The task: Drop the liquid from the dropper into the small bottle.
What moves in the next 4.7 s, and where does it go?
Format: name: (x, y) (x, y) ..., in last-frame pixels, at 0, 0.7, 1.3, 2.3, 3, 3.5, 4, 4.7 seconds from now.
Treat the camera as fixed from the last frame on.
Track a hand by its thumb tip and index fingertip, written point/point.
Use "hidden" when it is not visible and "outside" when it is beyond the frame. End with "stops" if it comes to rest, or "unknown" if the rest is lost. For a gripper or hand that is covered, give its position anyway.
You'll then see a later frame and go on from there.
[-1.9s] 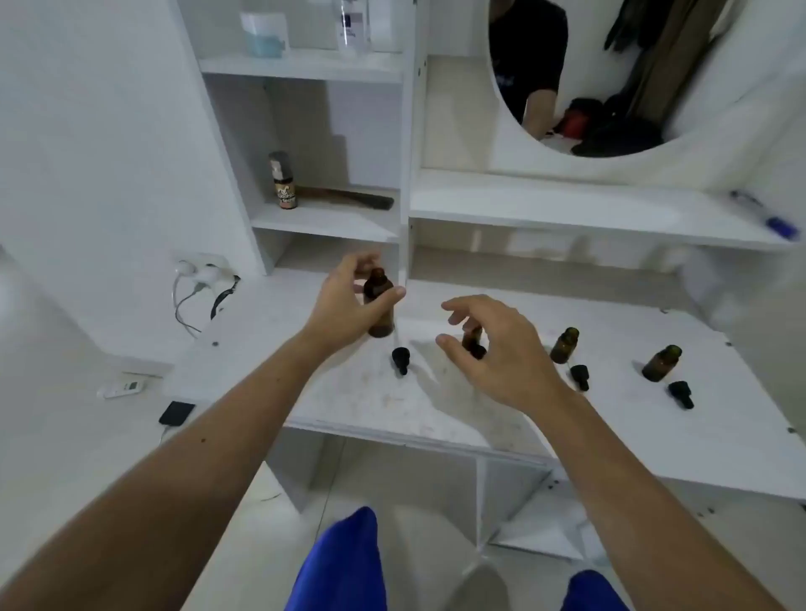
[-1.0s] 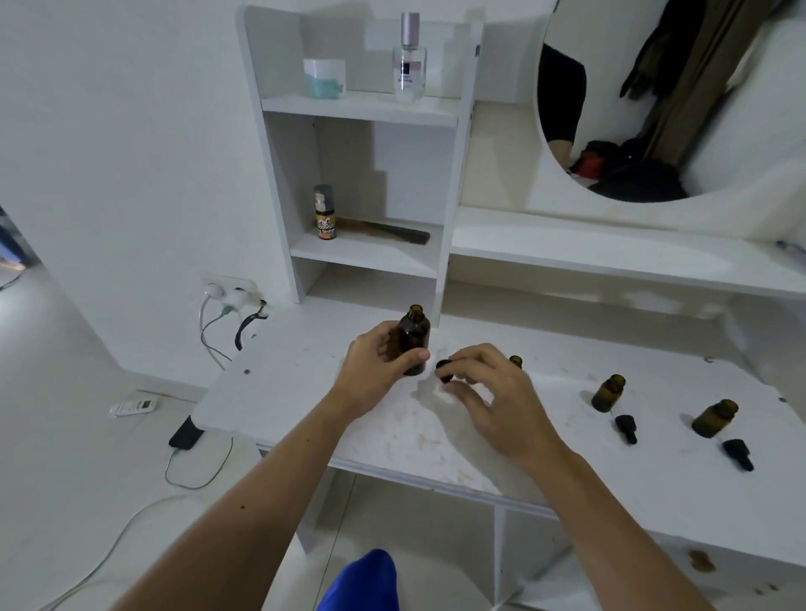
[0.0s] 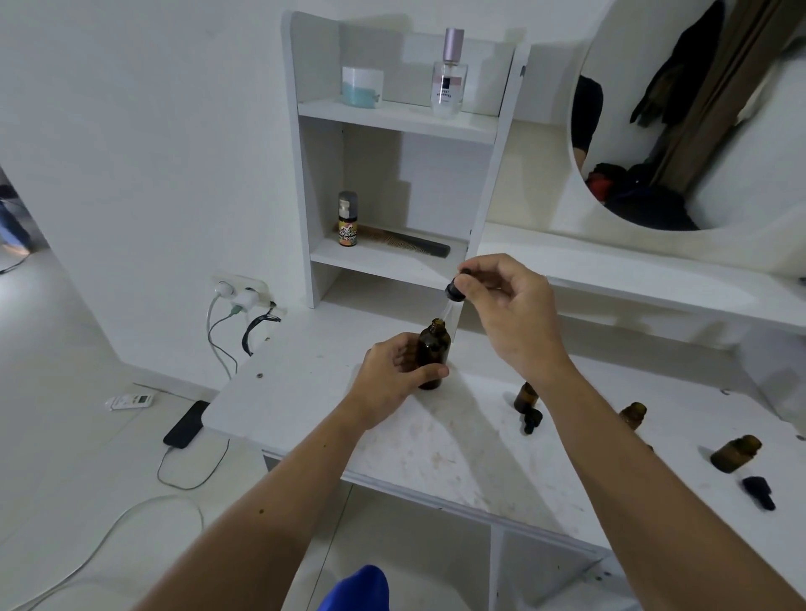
large glass dropper with black cap: (455, 292) (437, 322) (438, 322) (560, 300) (586, 340) (567, 348) (560, 348) (588, 329)
left hand: (443, 371)/(432, 346) (442, 370)/(433, 347) (444, 370)/(433, 347) (450, 395)/(412, 370) (533, 394)/(524, 373) (529, 394)/(527, 379) (527, 394)/(526, 380) (529, 399)/(517, 370)
right hand: (460, 281)/(460, 270) (439, 308)/(438, 309) (444, 310)/(439, 308) (571, 284)/(567, 274) (594, 326)/(593, 317) (570, 332)/(571, 335) (562, 335)/(563, 336) (600, 315)/(596, 308)

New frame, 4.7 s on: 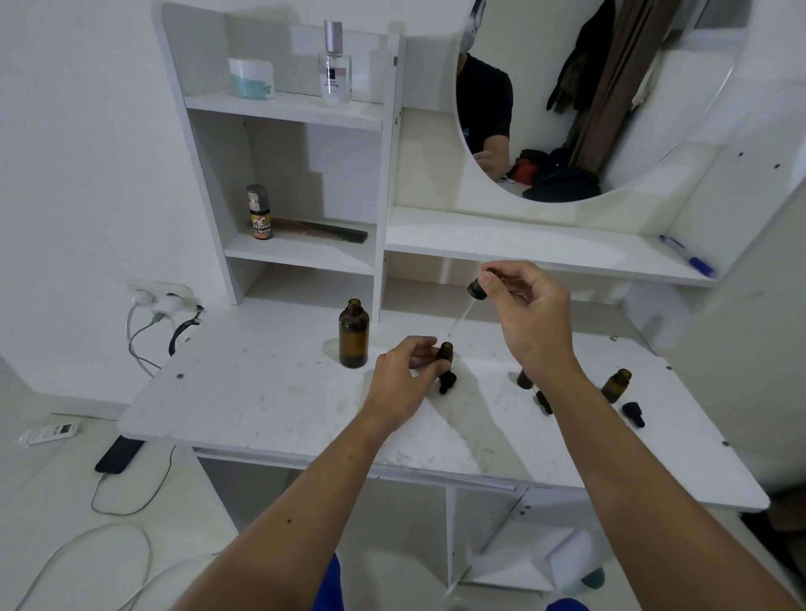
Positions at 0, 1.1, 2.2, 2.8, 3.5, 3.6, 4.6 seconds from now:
large glass dropper with black cap: (476, 291) (369, 264) (352, 298) (369, 252) (490, 293) (491, 296) (464, 318)
left hand: (445, 364)/(434, 340) (365, 357)/(343, 325) (361, 357)/(344, 329) (360, 360)/(338, 328) (422, 372)/(405, 347) (435, 366)/(419, 342) (442, 360)/(441, 347)
right hand: (487, 279)/(485, 273) (376, 252)/(374, 245) (355, 283)/(351, 281) (375, 239)/(378, 232) (499, 283)/(501, 275) (500, 287)/(503, 277) (473, 309)/(471, 308)

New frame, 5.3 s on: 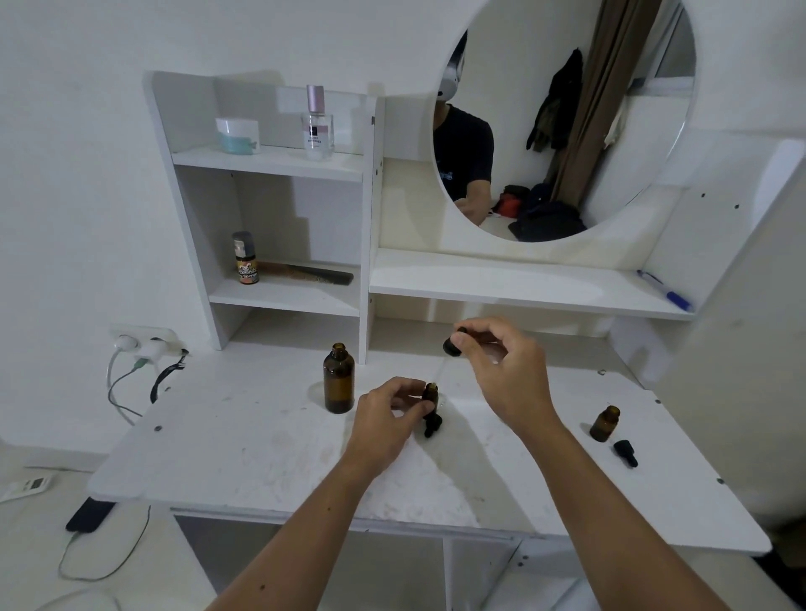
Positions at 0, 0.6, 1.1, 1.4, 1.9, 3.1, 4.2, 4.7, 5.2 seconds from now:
large glass dropper with black cap: (452, 346) (384, 310) (350, 311) (338, 336) (337, 347) (344, 324) (469, 341) (450, 358) (440, 366)
left hand: (428, 403)/(424, 386) (339, 420)/(325, 397) (351, 401)/(331, 368) (346, 404)/(331, 373) (346, 404)/(331, 373) (347, 403)/(326, 370) (438, 400)/(423, 377) (432, 402)/(428, 386) (432, 403)/(429, 387)
right hand: (459, 338)/(458, 332) (396, 300)/(395, 290) (355, 301)/(354, 293) (338, 323)/(335, 316) (339, 334)/(338, 337) (348, 311)/(345, 307) (480, 331)/(479, 323) (458, 349)/(456, 347) (446, 355)/(445, 355)

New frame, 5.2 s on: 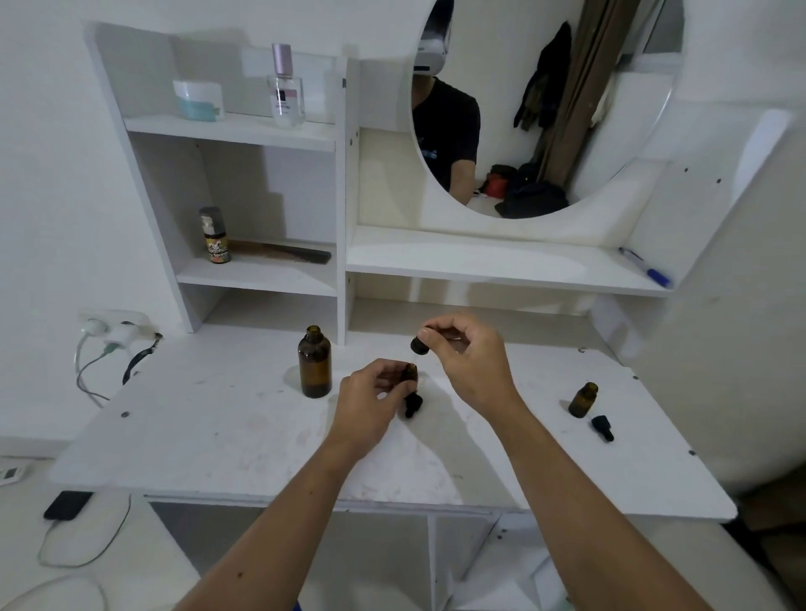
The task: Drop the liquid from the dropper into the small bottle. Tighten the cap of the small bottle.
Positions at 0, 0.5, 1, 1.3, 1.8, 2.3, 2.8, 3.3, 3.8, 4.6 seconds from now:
large glass dropper with black cap: (419, 345) (419, 345) (435, 325) (422, 310) (351, 290) (336, 285) (317, 329) stops
small black dropper cap: (412, 404) (412, 404) (412, 404) (412, 404) (412, 404) (412, 404) (412, 404) (412, 404) (412, 404) (428, 400)
left hand: (411, 383)/(409, 367) (411, 385)/(409, 368) (411, 384)/(405, 364) (389, 399)/(375, 375) (320, 384)/(283, 348) (325, 382)/(306, 355) (325, 381)/(306, 354) (328, 385)/(297, 356) (368, 401)/(351, 381) (402, 379)/(404, 367)
right hand: (425, 334)/(424, 334) (423, 332)/(424, 335) (444, 313)/(441, 307) (430, 299)/(429, 292) (357, 275)/(357, 268) (344, 272)/(341, 265) (317, 316)/(312, 306) (345, 335)/(346, 320) (416, 407)/(425, 390) (427, 410)/(426, 396)

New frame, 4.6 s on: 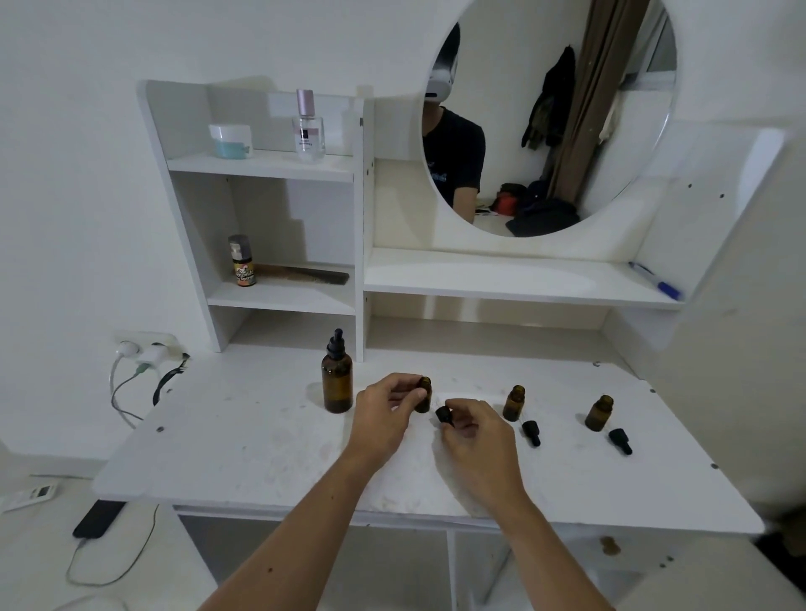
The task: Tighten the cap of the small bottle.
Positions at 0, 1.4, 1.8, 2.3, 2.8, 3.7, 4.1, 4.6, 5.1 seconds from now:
small black dropper cap: (445, 415) (426, 379) stops
right hand: (444, 424)/(443, 409) (434, 374)/(428, 365) (429, 377)/(424, 371) (420, 374)/(429, 378) (420, 382)/(427, 366) (431, 381)/(421, 365) (435, 384)/(426, 375) (428, 384)/(429, 377) (427, 383)/(430, 378)

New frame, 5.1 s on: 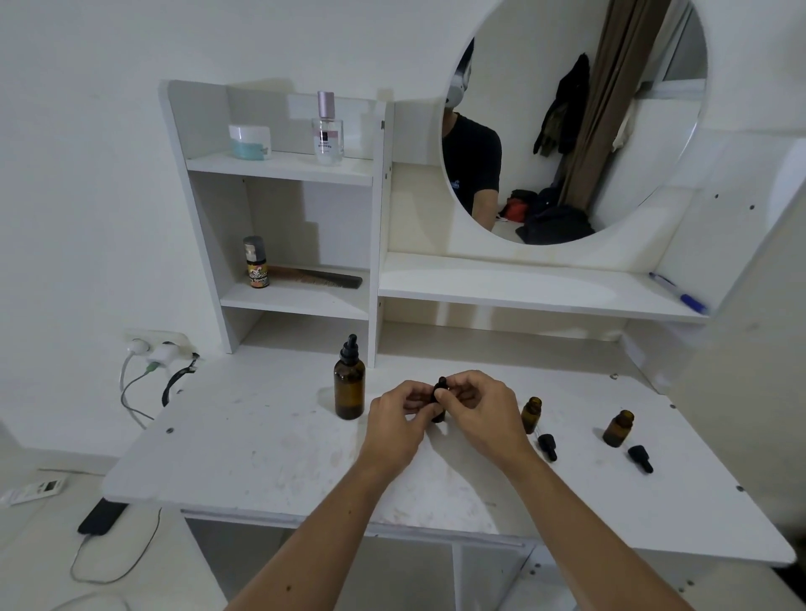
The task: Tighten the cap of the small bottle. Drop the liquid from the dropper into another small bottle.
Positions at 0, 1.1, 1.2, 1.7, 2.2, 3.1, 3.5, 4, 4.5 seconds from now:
large glass dropper with black cap: (350, 350) (354, 349) (353, 351) (352, 351) (352, 349) (453, 304) (557, 347) (574, 359) (554, 365)
left hand: (434, 406)/(433, 393) (361, 411)/(333, 373) (359, 408)/(341, 373) (354, 405)/(342, 378) (354, 404)/(343, 377) (358, 417)/(322, 389) (495, 449)/(469, 420) (543, 427)/(518, 392) (530, 420)/(528, 401)
right hand: (441, 392)/(443, 386) (347, 351)/(348, 339) (348, 344)/(347, 339) (346, 339)/(343, 339) (347, 339)/(346, 333) (461, 296)/(459, 284) (570, 341)/(567, 331) (590, 354)/(593, 347) (566, 360)/(562, 351)

